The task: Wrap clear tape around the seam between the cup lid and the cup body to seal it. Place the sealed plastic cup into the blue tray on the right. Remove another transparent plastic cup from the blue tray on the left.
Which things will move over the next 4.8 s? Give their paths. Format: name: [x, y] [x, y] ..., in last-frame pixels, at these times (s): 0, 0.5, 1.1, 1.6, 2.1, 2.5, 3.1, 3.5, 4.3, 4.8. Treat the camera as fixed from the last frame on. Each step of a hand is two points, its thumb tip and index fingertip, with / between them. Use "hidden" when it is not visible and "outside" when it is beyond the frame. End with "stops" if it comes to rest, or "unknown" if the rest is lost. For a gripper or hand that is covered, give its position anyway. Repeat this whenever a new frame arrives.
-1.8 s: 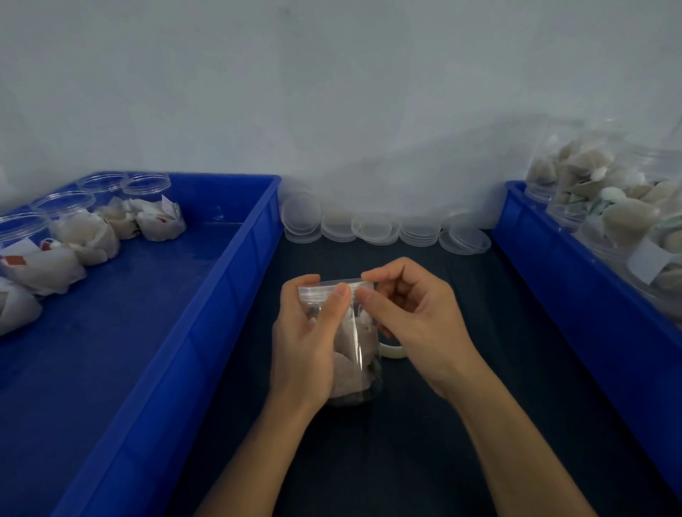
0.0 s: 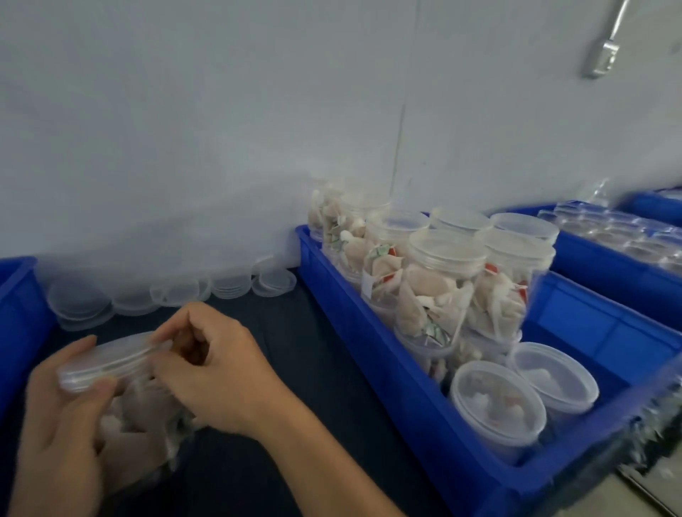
clear lidded plastic cup of tea bags: [133, 414] hidden hidden [421, 194] [416, 200] hidden hidden hidden hidden hidden

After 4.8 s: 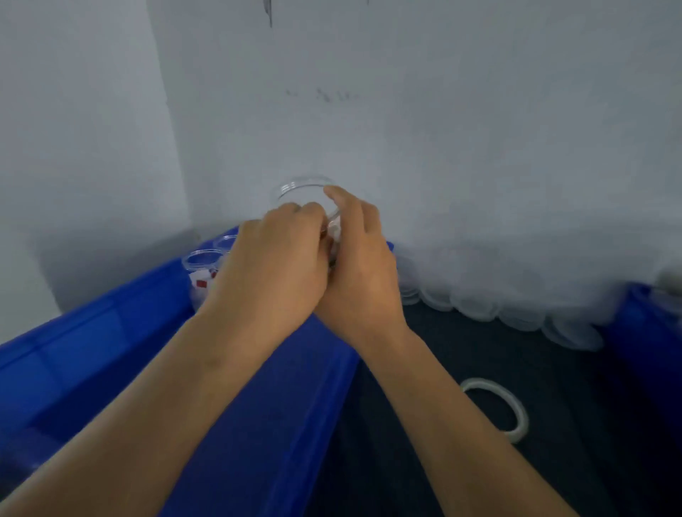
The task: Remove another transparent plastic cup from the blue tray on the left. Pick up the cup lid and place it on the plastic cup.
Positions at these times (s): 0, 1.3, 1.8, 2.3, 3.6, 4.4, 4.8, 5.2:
clear plastic cup of tea bags with red tag: [311, 219] [442, 348] [443, 347] [447, 353] [453, 358] stops
translucent round cup lid: [476, 307] [476, 307] [489, 304] [458, 314] [466, 330] stops
left hand: [319, 229]/[318, 239] [461, 376]/[433, 324] [463, 377]/[431, 324] [473, 378]/[427, 318] [470, 378]/[433, 315] stops
right hand: [302, 253]/[328, 190] [470, 334]/[461, 323] [496, 301]/[485, 291] [475, 297]/[467, 292] [472, 338]/[446, 309] [471, 303]/[456, 317] [461, 324]/[451, 306] [459, 330]/[443, 302]

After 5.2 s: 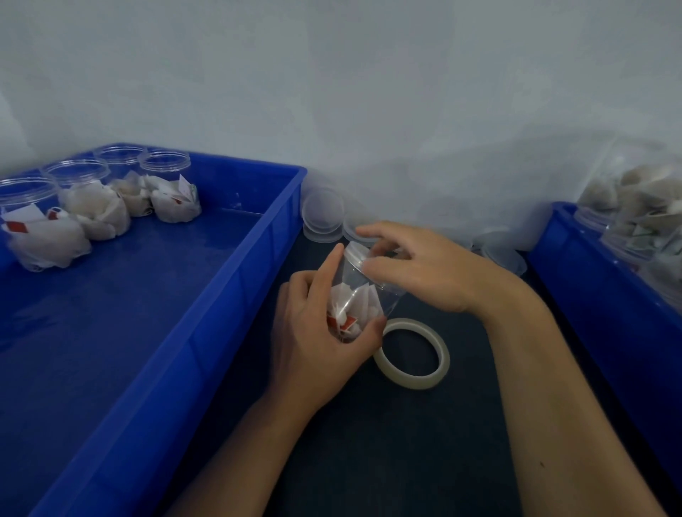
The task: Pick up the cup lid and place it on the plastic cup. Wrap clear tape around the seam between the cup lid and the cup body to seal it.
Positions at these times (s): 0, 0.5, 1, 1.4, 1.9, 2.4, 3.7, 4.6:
clear plastic cup of tea bags with red tag: [360, 300] [357, 297] [359, 295] [355, 295] [338, 284] stops
translucent round cup lid: [376, 267] [373, 265] [371, 262] [364, 255] [341, 254] stops
roll of clear tape: [411, 353] [411, 353] [411, 353] [411, 353] [411, 353] [408, 352] [417, 309] [417, 310]
left hand: [381, 318]/[335, 246] [378, 315]/[331, 246] [379, 313]/[335, 246] [379, 309]/[331, 246] [370, 296]/[314, 253] [357, 301]/[328, 281] [396, 324]/[396, 304] [396, 323]/[399, 319]
right hand: [361, 260]/[349, 229] [363, 262]/[349, 228] [349, 256]/[351, 235] [338, 255]/[360, 246] [384, 238]/[379, 251] [392, 377]/[404, 375] [413, 326]/[407, 339] [417, 331]/[409, 337]

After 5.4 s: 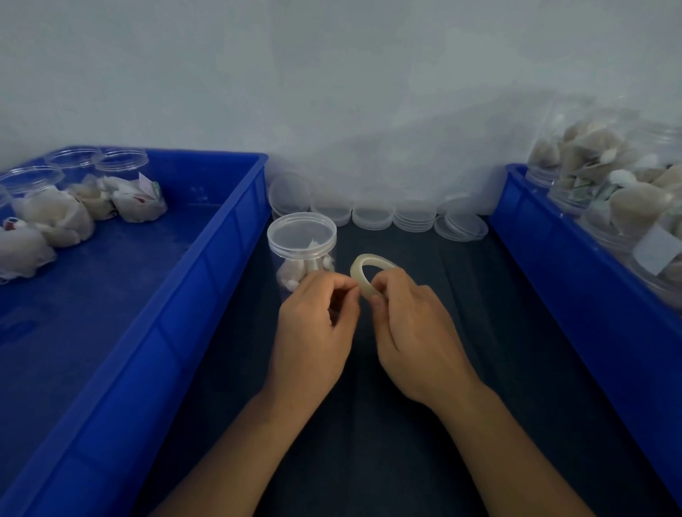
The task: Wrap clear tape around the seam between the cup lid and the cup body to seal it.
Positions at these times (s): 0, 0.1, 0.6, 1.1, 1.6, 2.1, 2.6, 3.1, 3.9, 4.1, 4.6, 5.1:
clear plastic cup of tea bags with red tag: [304, 259] [304, 259] [304, 259] [305, 260] [321, 272] [336, 290] [334, 289] [335, 289] [335, 295] [330, 294] [327, 295] [332, 300]
translucent round cup lid: [302, 232] [302, 232] [302, 232] [302, 232] [335, 240] [351, 259] [348, 259] [351, 255] [353, 265] [349, 264] [343, 260] [347, 266]
roll of clear tape: [377, 278] [377, 278] [382, 290] [382, 292] [383, 294] [387, 303] [386, 306] [390, 304] [398, 307] [395, 307] [384, 299] [394, 299]
left hand: [355, 294]/[358, 287] [356, 294]/[359, 288] [356, 295]/[360, 294] [317, 271]/[273, 244] [341, 274]/[293, 203] [369, 292]/[326, 215] [362, 293]/[321, 218] [370, 292]/[328, 218] [372, 285]/[336, 238] [361, 280]/[331, 242] [355, 274]/[336, 234] [363, 282]/[338, 248]
right hand: [373, 295]/[372, 302] [372, 295]/[373, 300] [373, 297]/[368, 281] [373, 297]/[372, 302] [384, 280]/[381, 288] [382, 283]/[389, 292] [385, 284]/[385, 295] [383, 286]/[383, 294] [371, 287]/[395, 288] [366, 287]/[390, 287] [382, 285]/[384, 285] [370, 287]/[384, 277]

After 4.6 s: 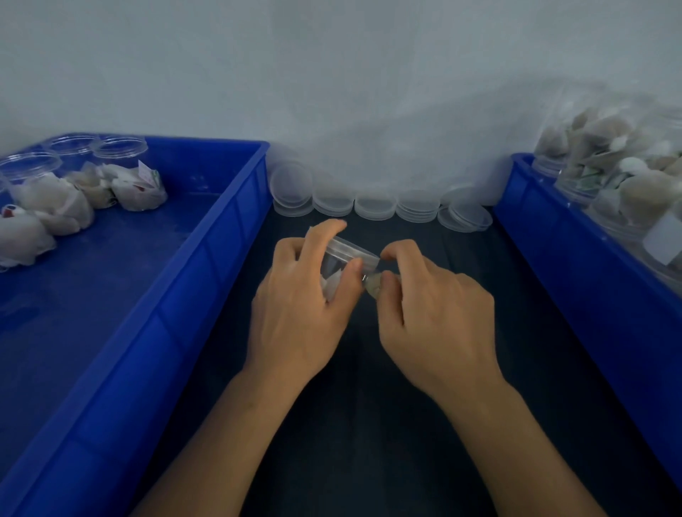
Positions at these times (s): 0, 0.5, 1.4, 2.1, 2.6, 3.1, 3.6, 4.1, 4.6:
clear plastic cup of tea bags with red tag: [330, 284] [335, 288] [330, 301] [334, 307] [333, 307] [332, 294] [332, 299] [336, 302] [325, 291]
roll of clear tape: [388, 288] [398, 288] [395, 280] [402, 291] [402, 298] [398, 299] [410, 292] [409, 293] hidden
left hand: [358, 262]/[339, 221] [367, 270]/[342, 236] [343, 258]/[331, 230] [342, 264]/[337, 229] [342, 268]/[323, 220] [347, 252]/[323, 218] [334, 248]/[322, 232] [336, 250]/[317, 235] [369, 261]/[323, 238]
right hand: [386, 273]/[387, 274] [373, 276]/[388, 266] [382, 277]/[379, 242] [379, 277]/[378, 254] [383, 281]/[365, 249] [393, 278]/[367, 239] [386, 273]/[372, 247] [383, 272]/[375, 253] [381, 273]/[366, 252]

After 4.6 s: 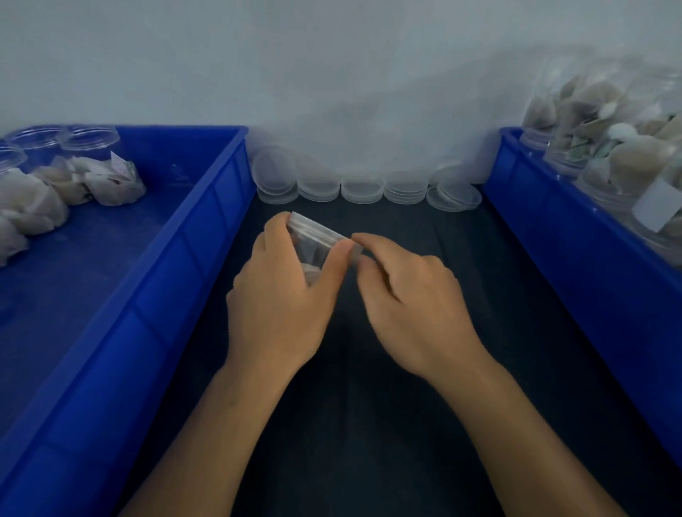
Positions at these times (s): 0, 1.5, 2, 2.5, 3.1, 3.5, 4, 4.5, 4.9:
clear plastic cup of tea bags with red tag: [309, 277] [317, 276] [314, 278] [323, 283] [312, 281] [320, 288] [329, 289] [321, 291] [324, 298]
roll of clear tape: hidden hidden [392, 265] [394, 264] [387, 262] [395, 267] [396, 262] [391, 257] [406, 272]
left hand: [353, 242]/[305, 222] [347, 242]/[300, 208] [321, 232]/[302, 215] [323, 234]/[312, 215] [340, 237]/[309, 220] [335, 238]/[315, 220] [341, 242]/[303, 207] [337, 239]/[294, 200] [342, 246]/[311, 209]
right hand: [366, 255]/[350, 235] [375, 253]/[357, 231] [369, 251]/[362, 221] [369, 252]/[357, 228] [373, 255]/[359, 226] [372, 253]/[362, 221] [368, 254]/[353, 231] [376, 253]/[366, 212] [375, 261]/[372, 220]

